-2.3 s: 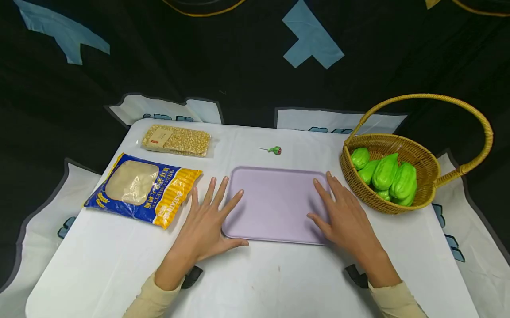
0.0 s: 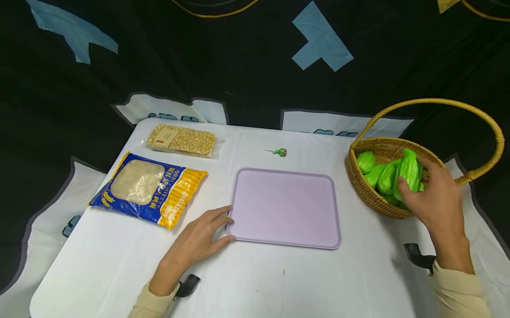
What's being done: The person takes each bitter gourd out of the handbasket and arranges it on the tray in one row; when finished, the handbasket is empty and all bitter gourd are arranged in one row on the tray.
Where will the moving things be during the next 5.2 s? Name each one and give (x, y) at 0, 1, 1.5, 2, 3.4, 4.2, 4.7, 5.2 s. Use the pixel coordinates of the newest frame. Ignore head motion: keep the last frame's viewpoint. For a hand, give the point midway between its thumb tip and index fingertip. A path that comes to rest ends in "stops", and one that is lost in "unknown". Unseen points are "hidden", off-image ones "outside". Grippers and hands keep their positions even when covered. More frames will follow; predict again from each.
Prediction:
green bitter gourd: (408, 173) (330, 182) (299, 188) (274, 190) (244, 187) stops
right hand: (402, 168) (323, 177) (291, 182) (265, 185) (236, 179) (254, 171) (286, 163) (312, 162)

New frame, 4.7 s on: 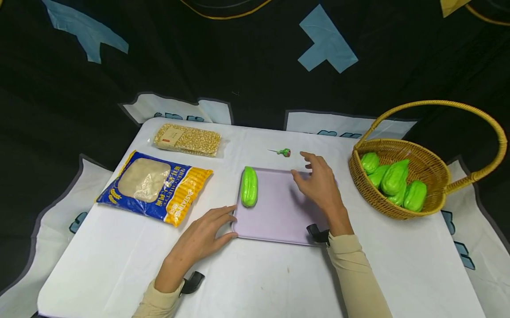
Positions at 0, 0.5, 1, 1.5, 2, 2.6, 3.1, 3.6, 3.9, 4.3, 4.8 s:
green bitter gourd: (394, 178) (394, 178) (394, 178) (394, 178) (394, 178) (394, 178) (393, 176) (391, 170) (383, 167) (367, 167) (336, 172)
right hand: (291, 163) (316, 162) (344, 162) (373, 163) (389, 168) (387, 169) (386, 170) (383, 166) (375, 164) (358, 166) (326, 171)

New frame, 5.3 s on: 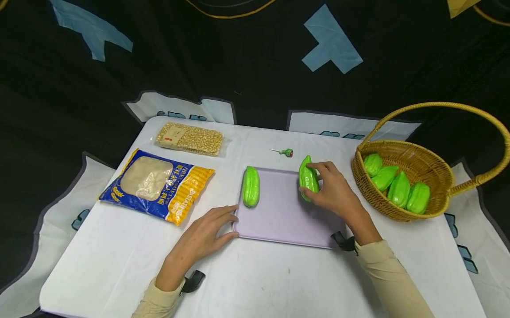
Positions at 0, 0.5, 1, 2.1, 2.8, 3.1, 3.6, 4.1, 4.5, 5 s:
green bitter gourd: (308, 179) (284, 183) (272, 186) stops
right hand: (298, 177) (274, 182) (262, 184) (259, 183) (265, 181) (277, 175) (309, 162) (343, 155) (360, 153) (368, 151)

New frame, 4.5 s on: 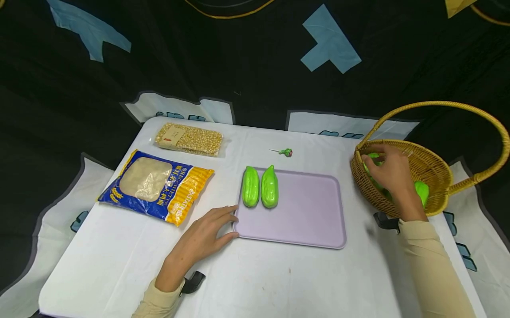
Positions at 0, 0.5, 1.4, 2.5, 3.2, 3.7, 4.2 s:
green bitter gourd: (371, 161) (371, 161) (372, 162) (376, 160) (347, 170) (318, 182) (298, 188)
right hand: (359, 152) (367, 151) (364, 156) (371, 151) (340, 163) (311, 175) (289, 182)

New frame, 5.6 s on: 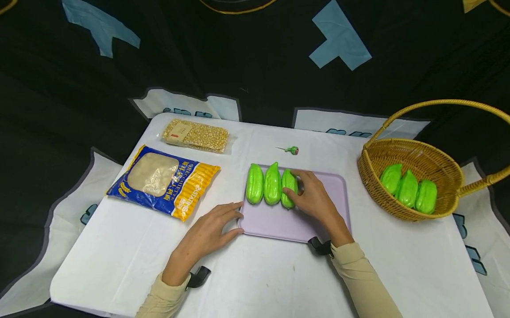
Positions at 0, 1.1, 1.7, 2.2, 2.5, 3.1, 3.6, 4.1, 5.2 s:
green bitter gourd: (390, 178) (390, 178) (390, 178) (390, 178) (390, 178) (390, 178) (388, 174) (389, 174) (392, 165)
right hand: (281, 180) (320, 166) (356, 159) (373, 162) (381, 165) (383, 168) (378, 169) (378, 171) (386, 158)

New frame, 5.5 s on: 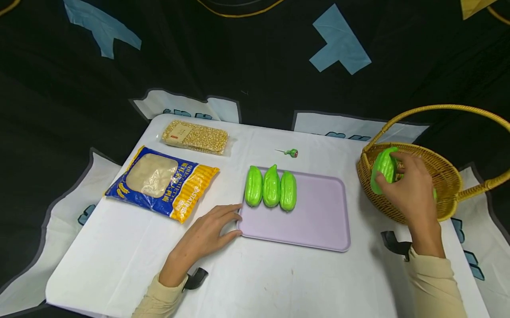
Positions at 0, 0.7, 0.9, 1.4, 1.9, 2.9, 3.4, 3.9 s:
green bitter gourd: (383, 170) (355, 178) (346, 180) (323, 186) (312, 194) (305, 194) stops
right hand: (378, 164) (349, 172) (340, 173) (317, 180) (305, 187) (297, 185) (311, 179) (339, 174)

